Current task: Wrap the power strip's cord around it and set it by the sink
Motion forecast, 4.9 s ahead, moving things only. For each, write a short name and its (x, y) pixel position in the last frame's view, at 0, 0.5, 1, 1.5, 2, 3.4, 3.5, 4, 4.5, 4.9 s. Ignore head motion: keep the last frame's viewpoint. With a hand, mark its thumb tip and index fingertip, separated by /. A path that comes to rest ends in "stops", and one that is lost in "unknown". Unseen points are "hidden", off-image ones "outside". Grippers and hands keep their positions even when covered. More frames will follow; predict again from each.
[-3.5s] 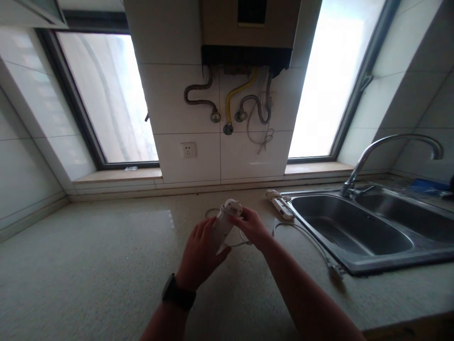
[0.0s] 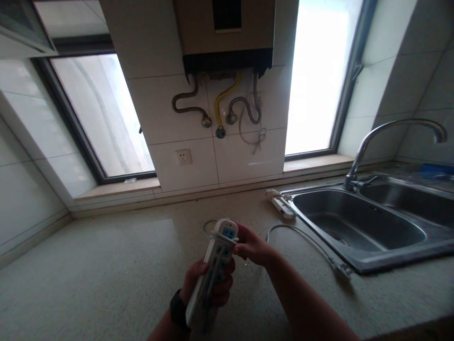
white power strip with blue sockets: (214, 270) (217, 274) (224, 246) (223, 250) (225, 237) (214, 251) (214, 253) (216, 262) stops
left hand: (208, 267)/(227, 263) (210, 269)/(228, 283) (230, 264)/(214, 227) (229, 264)/(218, 230) (222, 257)/(215, 227) (222, 259)/(219, 233) (222, 260)/(221, 237) (221, 269)/(222, 240) (217, 271)/(227, 257) (217, 270)/(223, 237)
right hand: (234, 252)/(221, 229) (237, 263)/(220, 234) (226, 244)/(226, 238) (225, 250)/(226, 243) (220, 237)/(223, 236) (226, 237)/(223, 216) (225, 238)/(221, 215) (225, 241)/(219, 226) (228, 236)/(223, 225) (228, 237)/(224, 224)

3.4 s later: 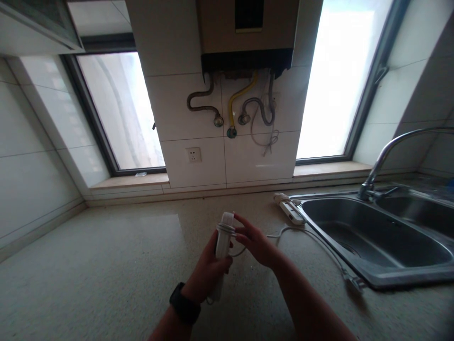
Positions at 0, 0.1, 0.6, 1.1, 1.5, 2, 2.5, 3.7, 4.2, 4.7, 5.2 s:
white power strip with blue sockets: (222, 250) (222, 252) (224, 261) (224, 262) (225, 262) (223, 261) (225, 252) (227, 260) (225, 268) (223, 268) (229, 262)
left hand: (230, 259)/(228, 233) (231, 260)/(229, 236) (230, 268)/(231, 239) (226, 270)/(236, 257) (226, 269)/(231, 237) (225, 263)/(219, 226) (232, 253)/(217, 223) (235, 256)/(222, 227) (222, 243)/(231, 235) (219, 242)/(238, 251) (222, 238)/(224, 225)
right hand: (235, 237)/(231, 216) (235, 238)/(231, 215) (234, 241)/(228, 226) (237, 236)/(232, 224) (237, 237)/(233, 223) (238, 236)/(229, 224) (237, 237)/(229, 225) (238, 243)/(229, 218) (239, 250)/(229, 221) (231, 245)/(230, 223) (235, 240)/(233, 221)

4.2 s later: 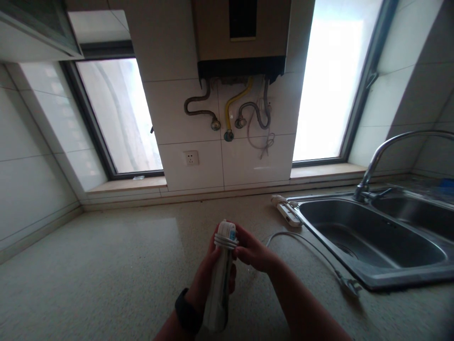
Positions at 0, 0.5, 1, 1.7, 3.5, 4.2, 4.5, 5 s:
white power strip with blue sockets: (221, 271) (219, 271) (225, 265) (226, 248) (223, 266) (222, 268) (217, 267) (216, 270)
left hand: (219, 246)/(228, 238) (216, 245)/(234, 254) (218, 241)/(220, 228) (234, 258)/(213, 225) (231, 262)/(225, 237) (230, 262)/(225, 238) (223, 259)/(227, 244) (216, 261)/(229, 260)
right hand: (235, 253)/(225, 223) (227, 248)/(226, 226) (231, 243)/(229, 224) (230, 238)/(234, 218) (228, 250)/(229, 221) (229, 247)/(230, 221) (230, 246)/(228, 216) (230, 251)/(226, 221)

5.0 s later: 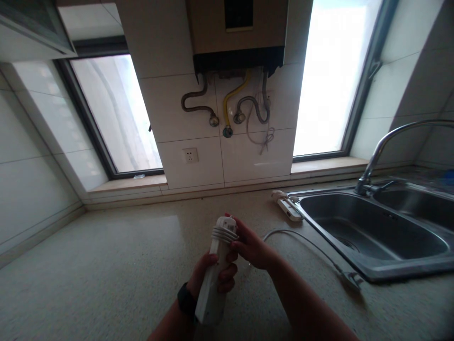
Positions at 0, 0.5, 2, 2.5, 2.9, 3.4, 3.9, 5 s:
white power strip with blue sockets: (216, 265) (216, 270) (227, 235) (219, 237) (224, 249) (226, 250) (225, 251) (227, 238)
left hand: (216, 257)/(229, 255) (210, 257)/(229, 261) (227, 250)/(218, 222) (228, 245)/(213, 220) (231, 250)/(223, 225) (233, 250)/(225, 226) (226, 246)/(219, 222) (236, 253)/(221, 222)
right hand: (230, 246)/(226, 217) (228, 262)/(226, 221) (227, 235)/(235, 214) (229, 238)/(227, 216) (233, 244)/(230, 211) (234, 238)/(231, 213) (232, 239)/(231, 213) (233, 234)/(236, 211)

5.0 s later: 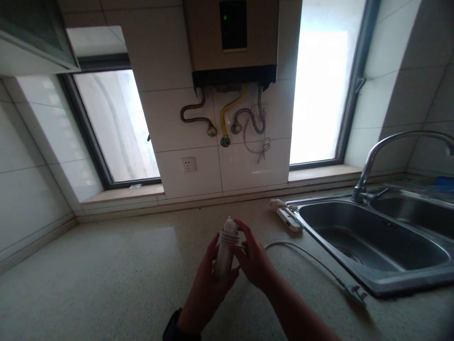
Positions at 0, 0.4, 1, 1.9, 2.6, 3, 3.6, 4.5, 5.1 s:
white power strip with blue sockets: (226, 252) (223, 250) (223, 273) (223, 274) (222, 275) (223, 284) (225, 260) (222, 250) (224, 268)
left hand: (236, 269)/(220, 234) (232, 261)/(215, 238) (222, 257)/(222, 248) (214, 251)/(210, 235) (212, 252)/(211, 237) unknown
right hand: (233, 247)/(235, 222) (225, 252)/(228, 226) (231, 258)/(226, 225) (232, 252)/(228, 226) (230, 253)/(226, 226) (237, 256)/(230, 223) (232, 255)/(232, 223) (229, 252)/(230, 220) (234, 251)/(231, 219)

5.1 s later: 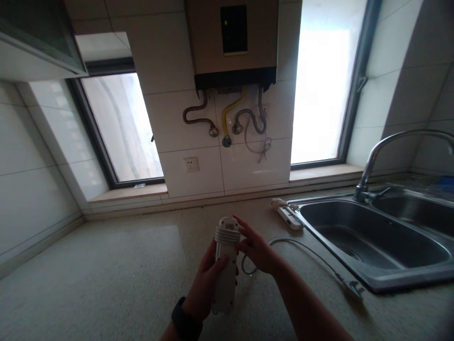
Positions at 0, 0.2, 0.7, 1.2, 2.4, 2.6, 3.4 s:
left hand: (226, 256)/(220, 238) (225, 256)/(221, 239) (224, 257)/(228, 244) (220, 264)/(228, 252) (232, 265)/(220, 233) (222, 255)/(219, 233) (218, 249)/(219, 235)
right hand: (235, 247)/(233, 217) (236, 246)/(233, 218) (238, 242)/(237, 219) (233, 254)/(237, 222) (227, 263)/(227, 222) (226, 259)/(227, 220) (223, 263)/(224, 228)

